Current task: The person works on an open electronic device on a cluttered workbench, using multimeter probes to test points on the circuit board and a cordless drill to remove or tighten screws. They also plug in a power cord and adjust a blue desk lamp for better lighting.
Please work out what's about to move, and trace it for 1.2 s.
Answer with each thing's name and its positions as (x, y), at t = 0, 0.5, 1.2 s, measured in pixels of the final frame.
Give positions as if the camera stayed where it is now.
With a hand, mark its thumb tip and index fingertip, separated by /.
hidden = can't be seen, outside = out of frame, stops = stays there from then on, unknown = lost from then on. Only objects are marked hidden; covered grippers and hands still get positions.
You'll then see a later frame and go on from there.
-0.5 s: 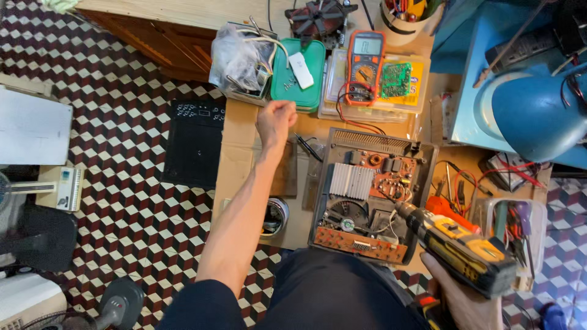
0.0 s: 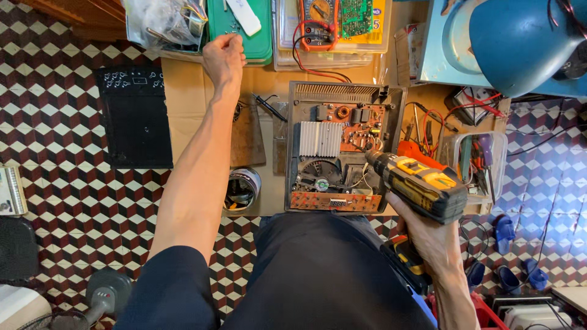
yellow and black cordless drill: (418, 187) (412, 191) (369, 193)
left hand: (239, 36)/(241, 38) (256, 103)/(257, 101) (302, 157)/(293, 152)
right hand: (392, 200)/(397, 190) (384, 201)/(390, 188) (352, 210)/(361, 198)

